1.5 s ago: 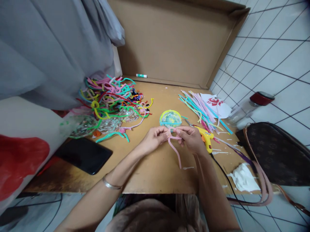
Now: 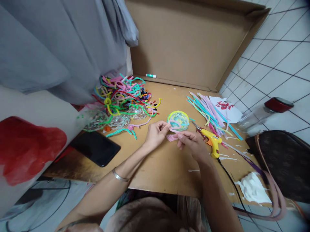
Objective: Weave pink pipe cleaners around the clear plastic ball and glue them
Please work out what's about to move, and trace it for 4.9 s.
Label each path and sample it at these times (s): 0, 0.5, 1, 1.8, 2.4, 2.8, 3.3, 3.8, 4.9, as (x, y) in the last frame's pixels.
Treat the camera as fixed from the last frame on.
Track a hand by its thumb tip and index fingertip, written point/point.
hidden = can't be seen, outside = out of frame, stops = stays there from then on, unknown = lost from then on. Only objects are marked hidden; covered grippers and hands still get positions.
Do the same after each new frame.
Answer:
pink pipe cleaner loop: (173, 131) (181, 135) (184, 136) (184, 133) (180, 128) stops
left hand: (171, 125)/(168, 130) (178, 137)/(175, 143) (182, 136)/(177, 142) (181, 134)/(177, 139) (179, 128)/(176, 133) (180, 127)/(176, 133) (180, 128)/(177, 133) (180, 127)/(177, 134) (182, 129)/(178, 135)
right hand: (178, 134)/(173, 138) (187, 128)/(182, 129) (185, 129)/(180, 128) (181, 132)/(175, 130) (176, 133)/(173, 126) stops

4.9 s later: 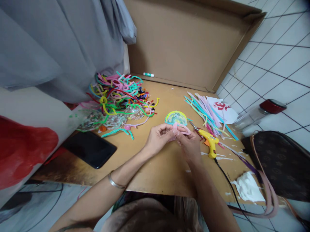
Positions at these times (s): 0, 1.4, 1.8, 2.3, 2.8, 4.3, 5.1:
left hand: (180, 130)/(176, 135) (173, 125)/(171, 129) (176, 128)/(176, 131) (177, 129)/(177, 132) (175, 128)/(174, 130) (177, 129)/(175, 127) (177, 130)/(175, 128)
right hand: (175, 131)/(173, 127) (178, 131)/(182, 123) (174, 132)/(173, 133) (174, 132)/(175, 136) (172, 133)/(173, 135) (174, 134)/(173, 138) (174, 133)/(173, 134)

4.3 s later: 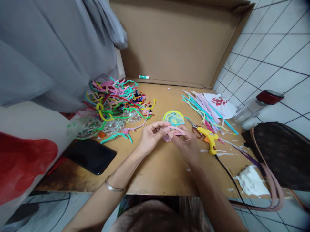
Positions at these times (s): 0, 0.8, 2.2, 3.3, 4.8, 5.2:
pink pipe cleaner loop: (174, 130) (173, 130) (172, 133) (170, 125) (170, 129) (168, 129)
left hand: (172, 129)/(171, 127) (173, 129)/(171, 128) (173, 128)/(170, 129) (167, 126)/(166, 127) (166, 128)/(167, 129) (165, 128)/(164, 129)
right hand: (170, 134)/(169, 138) (171, 133)/(170, 135) (167, 136)/(170, 137) (175, 129)/(176, 133) (177, 130)/(175, 125) (177, 138)/(173, 138)

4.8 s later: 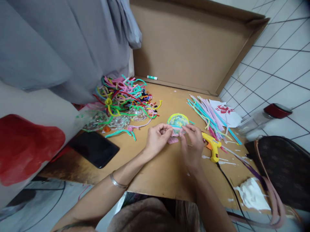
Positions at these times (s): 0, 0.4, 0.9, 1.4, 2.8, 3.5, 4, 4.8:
pink pipe cleaner loop: (176, 131) (175, 131) (167, 129) (173, 131) (177, 133) (180, 130) (180, 130) (181, 136)
left hand: (172, 130)/(172, 131) (171, 130)/(170, 131) (167, 122)/(166, 125) (173, 126)/(170, 128) (178, 126)/(172, 136) (180, 131)/(176, 135) (180, 131)/(174, 138) (182, 138)/(174, 143)
right hand: (182, 133)/(181, 128) (183, 141)/(180, 141) (178, 141)/(178, 140) (174, 136)/(177, 134) (172, 138)/(171, 140) (174, 137)/(173, 139) (175, 137)/(172, 139) (183, 135)/(179, 132)

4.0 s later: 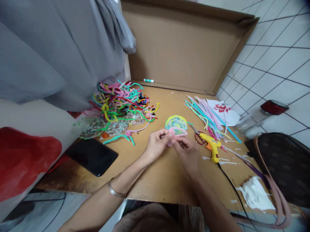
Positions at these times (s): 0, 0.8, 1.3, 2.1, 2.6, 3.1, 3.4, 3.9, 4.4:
pink pipe cleaner loop: (177, 132) (179, 138) (179, 136) (176, 133) (176, 133) (177, 133) (176, 134) (179, 137) (183, 144)
left hand: (178, 133)/(172, 141) (179, 140)/(173, 145) (179, 137)/(175, 141) (178, 134)/(173, 140) (178, 133)/(173, 140) (176, 134)/(173, 142) (176, 135)/(171, 139) (180, 138)/(176, 145) (182, 146)/(177, 152)
right hand: (173, 140)/(170, 142) (181, 137)/(177, 134) (181, 136)/(181, 127) (176, 136)/(170, 134) (175, 137)/(171, 135) (176, 138)/(176, 139) (172, 142)/(171, 145) (182, 138)/(179, 138) (185, 135)/(186, 138)

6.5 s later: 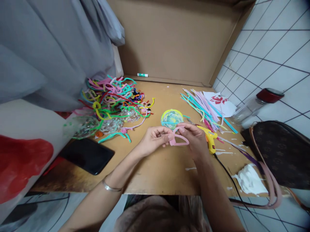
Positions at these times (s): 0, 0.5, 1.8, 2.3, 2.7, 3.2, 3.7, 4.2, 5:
pink pipe cleaner loop: (177, 138) (177, 138) (172, 128) (170, 130) (169, 130) (170, 129) (169, 126) (167, 124) (166, 126)
left hand: (176, 136)/(173, 140) (175, 136)/(172, 140) (173, 129)/(170, 126) (171, 128)/(168, 130) (167, 123)/(166, 133) (172, 126)/(170, 134) (171, 126)/(169, 132) (169, 124)/(167, 130) (170, 128)/(168, 131)
right hand: (180, 128)/(179, 125) (181, 128)/(180, 125) (169, 133)/(170, 136) (166, 134)/(168, 137) (165, 134)/(168, 138) (169, 131)/(170, 136) (169, 130)/(170, 133) (173, 128)/(171, 130) (169, 130)/(169, 132)

